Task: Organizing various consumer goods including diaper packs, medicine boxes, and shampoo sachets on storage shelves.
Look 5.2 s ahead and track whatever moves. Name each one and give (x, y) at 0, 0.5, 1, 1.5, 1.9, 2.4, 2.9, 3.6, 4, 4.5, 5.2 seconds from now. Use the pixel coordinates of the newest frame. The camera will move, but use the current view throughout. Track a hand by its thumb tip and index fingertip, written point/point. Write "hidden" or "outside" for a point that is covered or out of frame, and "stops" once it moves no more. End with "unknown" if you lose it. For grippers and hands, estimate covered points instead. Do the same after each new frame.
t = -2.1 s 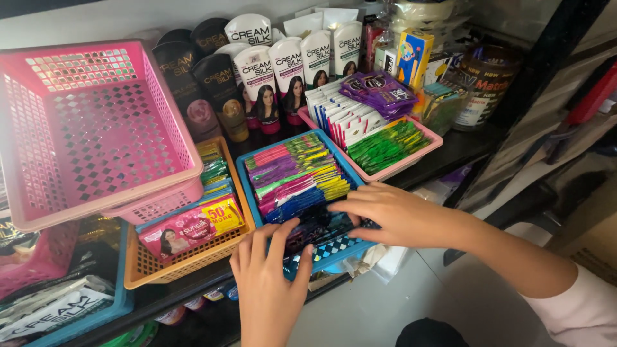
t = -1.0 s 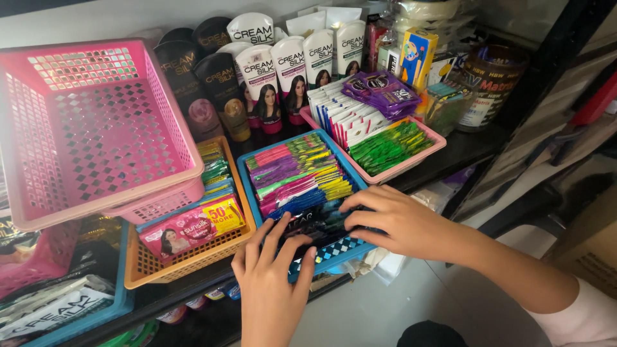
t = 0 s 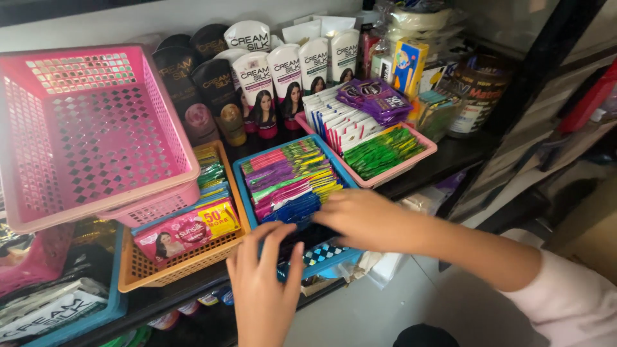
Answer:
stack of dark Clear shampoo sachets: (310, 234) (292, 203) (238, 272) (285, 225) (351, 70) (349, 95) (349, 97) (346, 97) (347, 92) stops
left hand: (302, 249)/(292, 229) (271, 245)/(243, 224) (257, 246)/(239, 225) (303, 266)/(226, 224) (263, 257)/(216, 230) (264, 256)/(230, 232) (261, 256)/(236, 233) (260, 256)/(244, 237) (259, 253)/(246, 235) (278, 236)/(269, 221) (288, 240)/(284, 216)
right hand: (340, 245)/(322, 222) (318, 212)/(304, 187) (277, 280)/(261, 240) (307, 214)/(300, 195) (352, 71)/(351, 74) (350, 97)/(353, 55) (340, 115)/(343, 83) (337, 107)/(340, 88) (331, 105)/(335, 90) (347, 209)/(330, 189) (347, 220)/(339, 210)

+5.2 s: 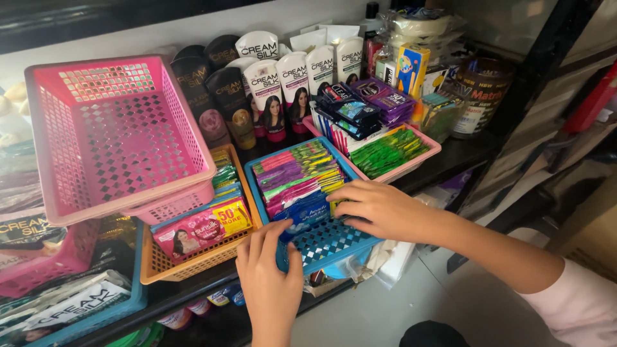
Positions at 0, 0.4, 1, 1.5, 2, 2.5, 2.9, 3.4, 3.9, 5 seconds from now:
stack of blue Head & Shoulders sachets: (312, 212) (310, 212) (311, 214) (312, 216) (312, 217) (312, 222) (312, 227) (318, 229) (278, 221) (306, 269)
left hand: (291, 247)/(287, 224) (292, 247)/(288, 222) (293, 249)/(286, 221) (293, 249)/(282, 219) (293, 248)/(281, 218) (293, 248)/(282, 220) (292, 249)/(281, 219) (296, 242)/(267, 214) (344, 280)/(248, 233) (266, 260)/(269, 225)
right hand: (348, 227)/(340, 218) (346, 227)/(335, 216) (346, 228)/(338, 214) (346, 228)/(336, 213) (346, 227)/(338, 215) (345, 229)/(334, 211) (344, 230)/(323, 205) (335, 214)/(329, 203) (308, 227)/(296, 199) (332, 279)/(328, 258)

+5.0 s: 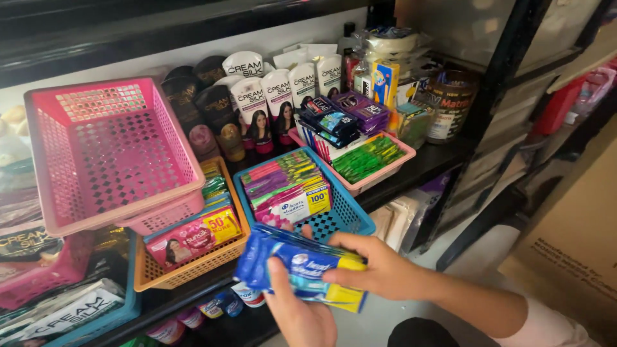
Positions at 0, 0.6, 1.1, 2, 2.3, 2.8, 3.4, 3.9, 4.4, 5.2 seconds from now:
stack of blue Head & Shoulders sachets: (304, 270) (322, 284) (292, 273) (347, 259) (424, 178) (451, 163) (443, 158) (444, 155) (455, 161) (455, 161)
stack of pink and white Head & Shoulders sachets: (293, 204) (293, 204) (293, 204) (293, 204) (293, 204) (293, 204) (293, 204) (293, 204) (293, 204) (313, 216)
left hand: (267, 264)/(269, 235) (299, 276)/(264, 250) (250, 267)/(230, 250) (306, 238)/(288, 208) (321, 248)/(295, 219) (462, 235)/(457, 210) (442, 187)/(444, 159) (443, 192)/(451, 163) (458, 231)/(458, 209) (306, 225)/(300, 201)
right hand: (328, 280)/(323, 262) (347, 283)/(344, 282) (331, 261)/(318, 253) (360, 249)/(345, 240) (443, 176)/(429, 172) (464, 158)/(458, 162) (453, 155)/(451, 164) (458, 155)/(466, 162) (433, 161)/(432, 158) (341, 227)/(329, 195)

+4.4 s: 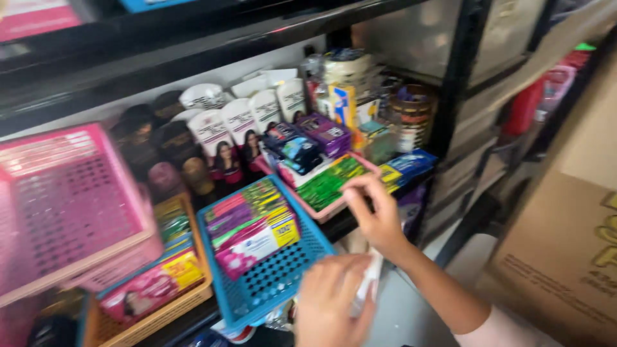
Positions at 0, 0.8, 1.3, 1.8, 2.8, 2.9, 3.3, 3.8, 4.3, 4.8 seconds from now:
stack of pink and white Head & Shoulders sachets: (256, 244) (250, 251) (250, 259) (254, 264) (246, 263) stops
left hand: (371, 284)/(368, 259) (194, 296)/(187, 266) (197, 289)/(194, 264) (198, 288)/(190, 258) (196, 289)/(186, 262) stops
right hand: (350, 193)/(349, 188) (240, 291)/(226, 251) (239, 285)/(231, 257) (250, 285)/(230, 256) (244, 281)/(216, 238) (244, 282)/(218, 243) (242, 282)/(213, 239) (244, 282)/(223, 248) stops

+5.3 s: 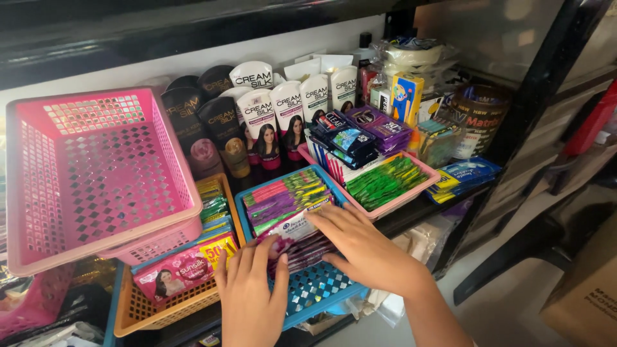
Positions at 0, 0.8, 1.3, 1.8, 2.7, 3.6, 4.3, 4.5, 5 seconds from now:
stack of pink and white Head & Shoulders sachets: (299, 242) (302, 254) (297, 243) (298, 236) (280, 310) (333, 342) (403, 151) (400, 146) (398, 157)
left hand: (283, 258)/(271, 235) (287, 264)/(278, 233) (287, 255)/(284, 246) (279, 252)/(262, 225) (265, 249)/(247, 228) (297, 246)/(269, 226) (300, 258)/(258, 222) (295, 255)/(257, 220) (294, 254)/(266, 221)
right hand: (325, 260)/(308, 217) (324, 255)/(309, 223) (319, 235)/(303, 213) (309, 218)/(304, 199) (292, 281)/(283, 237) (326, 278)/(308, 247) (407, 139)/(400, 140) (401, 137)/(397, 139) (407, 147)/(401, 162)

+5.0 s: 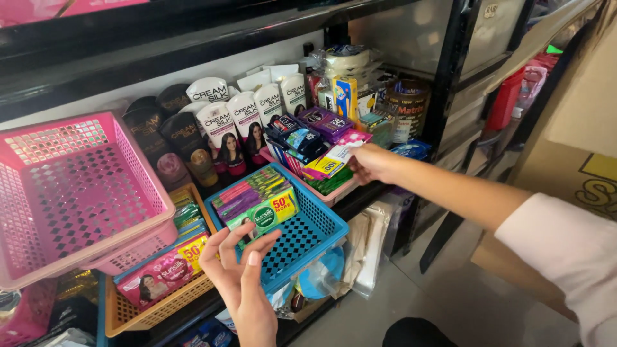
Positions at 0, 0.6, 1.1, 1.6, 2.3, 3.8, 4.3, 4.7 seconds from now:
stack of pink and white Head & Shoulders sachets: (336, 157) (333, 164) (332, 173) stops
green Sunsilk sachet: (261, 216) (261, 216) (261, 216) (261, 236) (265, 246) (274, 239) (269, 252) (279, 260)
left hand: (253, 253)/(223, 230) (252, 254)/(234, 233) (234, 251)/(224, 237) (247, 254)/(235, 236) (249, 262)/(239, 239) (243, 266)/(233, 240) (241, 266)/(231, 246) (240, 265)/(236, 249)
right hand: (348, 150)/(346, 163) (347, 154)/(352, 173) (294, 205)/(295, 196) (280, 248)/(262, 219) (288, 245)/(279, 237) (289, 221)/(283, 218) (289, 238)/(276, 232) (293, 242)/(284, 238)

